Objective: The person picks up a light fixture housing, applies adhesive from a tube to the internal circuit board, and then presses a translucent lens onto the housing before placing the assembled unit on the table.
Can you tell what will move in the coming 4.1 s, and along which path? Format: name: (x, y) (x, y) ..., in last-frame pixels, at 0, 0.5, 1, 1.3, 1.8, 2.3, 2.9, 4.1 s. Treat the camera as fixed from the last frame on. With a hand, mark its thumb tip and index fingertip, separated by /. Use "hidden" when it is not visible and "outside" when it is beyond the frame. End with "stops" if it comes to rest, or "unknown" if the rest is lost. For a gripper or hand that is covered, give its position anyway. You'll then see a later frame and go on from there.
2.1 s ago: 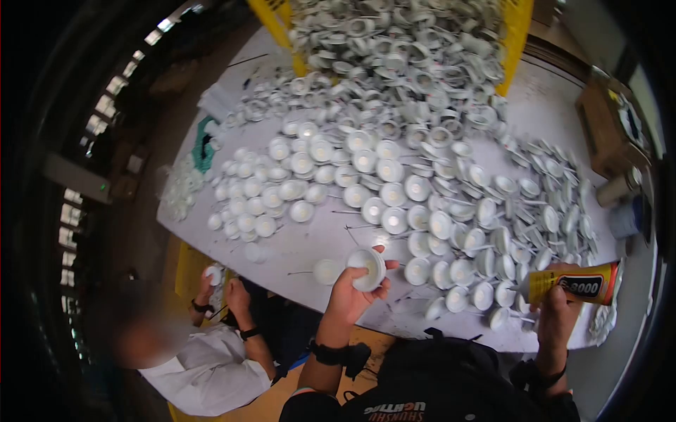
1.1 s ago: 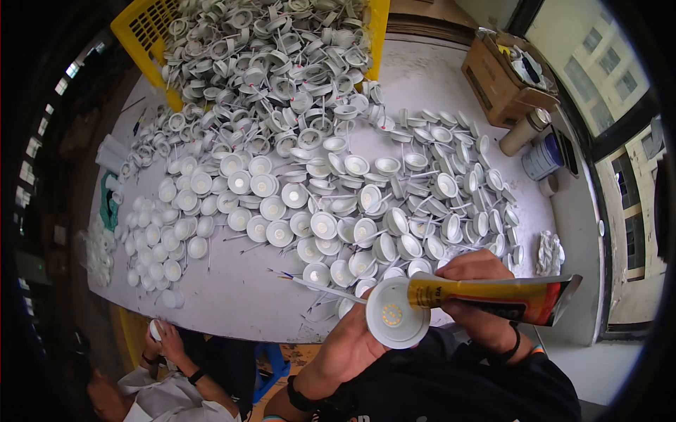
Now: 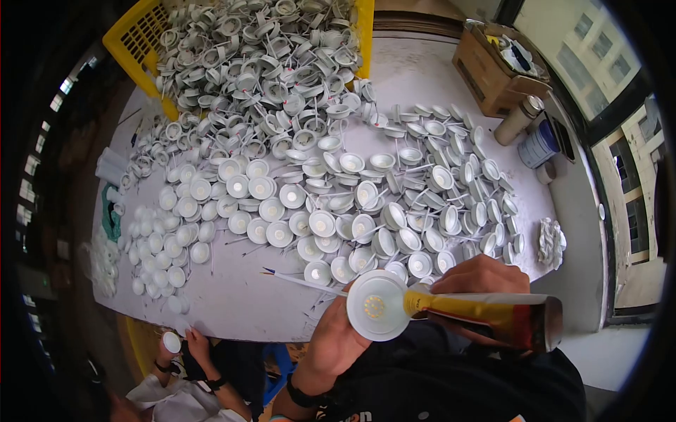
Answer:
yellow adhesive tube: (484, 314) (443, 282) (442, 261) (421, 251) (400, 231) (429, 244) (482, 286) (470, 299)
white round light housing: (378, 305) (367, 313) (252, 304) (201, 297) stops
white round light housing: (199, 252) (199, 252) (199, 252) (199, 252) (198, 253) (210, 272) (374, 310) (379, 309)
left hand: (341, 299)/(372, 277) (333, 297)/(374, 277) (248, 296)/(268, 288) (247, 300)/(255, 307) (198, 255)/(204, 264) (214, 276)/(223, 267) (340, 295)/(384, 275) (346, 300)/(385, 282)
right hand: (438, 315)/(445, 292) (393, 309)/(397, 289) (407, 274)/(414, 248) (389, 264)/(399, 243) (370, 238)/(386, 222) (400, 256)/(408, 233) (431, 305)/(434, 279) (418, 310)/(424, 279)

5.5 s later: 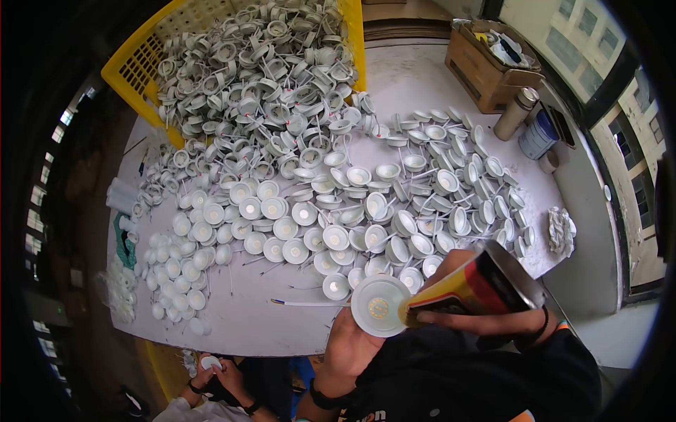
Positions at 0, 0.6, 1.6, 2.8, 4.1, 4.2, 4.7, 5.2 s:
yellow adhesive tube: (473, 291) (478, 281) (441, 303) (436, 267) (457, 248) (473, 253) (482, 275) (468, 281)
white round light housing: (381, 306) (387, 302) (381, 317) (275, 314) (259, 302) stops
white round light housing: (223, 254) (223, 254) (223, 254) (223, 254) (310, 292) (344, 292) (397, 314) (395, 319)
left hand: (348, 307)/(376, 281) (354, 302)/(385, 275) (338, 305)/(390, 291) (259, 314)/(272, 307) (299, 293)/(315, 273) (320, 297)/(348, 273) (360, 308)/(403, 285) (355, 308)/(405, 294)
right hand: (441, 324)/(435, 290) (425, 308)/(423, 285) (407, 322)/(397, 294) (404, 284)/(410, 258) (430, 267)/(430, 241) (444, 276)/(441, 252) (443, 299)/(436, 276) (432, 302)/(425, 277)

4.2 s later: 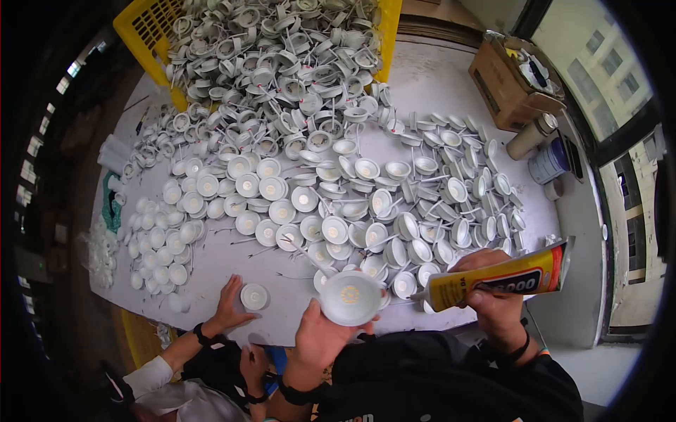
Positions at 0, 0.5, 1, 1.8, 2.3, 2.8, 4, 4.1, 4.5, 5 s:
yellow adhesive tube: (499, 280) (505, 303) (493, 308) (502, 317) (470, 302) (472, 241) (424, 215) (426, 216) (445, 244) (488, 276)
white round light housing: (351, 299) (408, 332) (403, 338) (393, 331) (392, 327) (308, 316) (275, 306) stops
white round light housing: (190, 231) (190, 231) (190, 231) (190, 231) (190, 231) (190, 231) (189, 234) (190, 236) (213, 255) (290, 305)
left hand: (324, 300)/(355, 276) (370, 320)/(413, 298) (365, 319)/(415, 307) (351, 314)/(395, 294) (350, 314)/(400, 297) (294, 306)/(317, 291) (188, 235)/(196, 242) (191, 238)/(198, 244) (216, 259)/(219, 258) (290, 312)/(296, 281)
right hand: (468, 299)/(466, 273) (461, 321)/(461, 298) (451, 324)/(451, 298) (454, 353)/(452, 328) (424, 330)/(426, 311) (451, 253)/(448, 240) (402, 223)/(408, 214) (403, 225)/(407, 216) (418, 254)/(423, 232) (459, 297)/(458, 273)

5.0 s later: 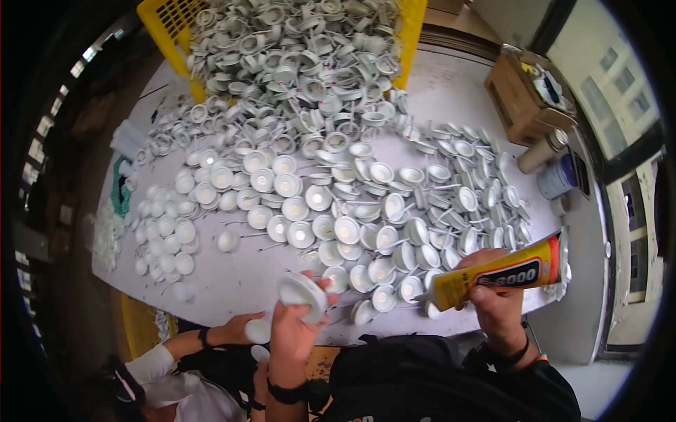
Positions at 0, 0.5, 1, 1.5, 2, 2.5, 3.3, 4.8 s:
yellow adhesive tube: (499, 275) (496, 302) (482, 304) (479, 321) (485, 325) (460, 287) (435, 270) (502, 260)
white round light housing: (302, 298) (382, 323) (391, 328) (395, 327) (379, 317) (384, 316) (248, 314) (248, 314)
white round light housing: (227, 241) (227, 241) (227, 241) (227, 241) (227, 241) (227, 241) (240, 237) (392, 275)
left hand: (302, 304)/(309, 275) (351, 307)/(383, 284) (359, 322)/(392, 295) (365, 321)/(396, 295) (343, 311)/(376, 287) (345, 307)/(381, 285) (242, 280)/(245, 292) (322, 334)/(350, 306)
right hand: (470, 294)/(470, 272) (455, 319)/(461, 286) (434, 321)/(444, 292) (433, 327)/(436, 302) (444, 350)/(442, 324) (419, 304)/(422, 281) (407, 279)/(413, 261) (478, 269)/(475, 254)

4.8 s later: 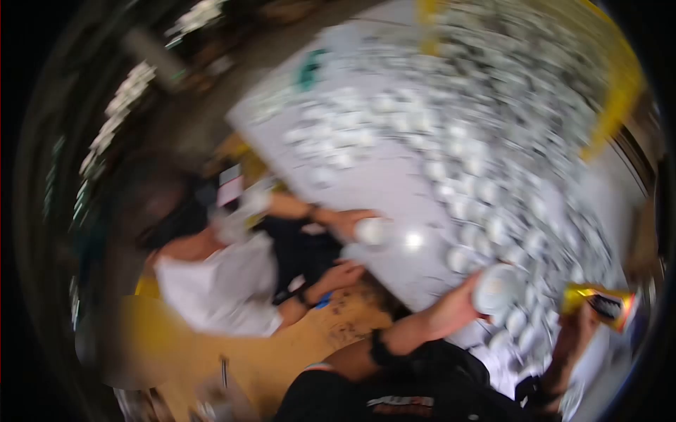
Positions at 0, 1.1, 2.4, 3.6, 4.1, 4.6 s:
yellow adhesive tube: (599, 304) (594, 321) (583, 301) (579, 272) (584, 279) (597, 305)
white round light housing: (496, 290) hidden (526, 294) hidden hidden (392, 222)
white round light housing: (440, 170) (440, 170) (440, 170) (440, 170) (433, 171) (479, 222)
right hand: (586, 299)/(587, 290) (568, 311)/(580, 295) (563, 293)/(569, 278) (563, 265)/(567, 262) (571, 271)/(574, 268) (587, 299)/(587, 293)

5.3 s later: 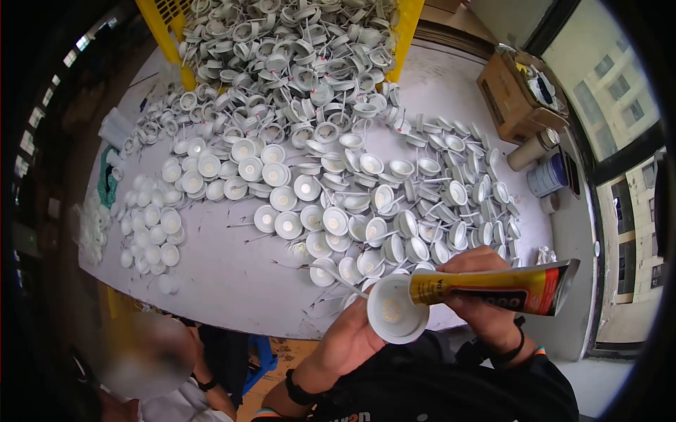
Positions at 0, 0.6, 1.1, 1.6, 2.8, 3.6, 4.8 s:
yellow adhesive tube: (491, 289) (490, 298) (494, 314) (469, 286) (434, 224) (418, 216) (499, 274)
white round light housing: (398, 308) (403, 314) (390, 310) (391, 310) (244, 279) stops
white round light housing: (192, 183) (192, 183) (192, 183) (192, 183) (192, 183) (191, 184) (363, 292)
left hand: (360, 298)/(396, 283) (365, 307)/(403, 286) (353, 300)/(388, 280) (344, 298)/(388, 281) (191, 199)/(192, 202) (192, 190)/(187, 194) (321, 284)/(365, 266)
right hand: (445, 302)/(452, 274) (441, 308)/(445, 284) (455, 328)/(460, 299) (421, 308)/(425, 280) (406, 231)/(414, 220) (394, 222)/(406, 211) (460, 294)/(465, 266)

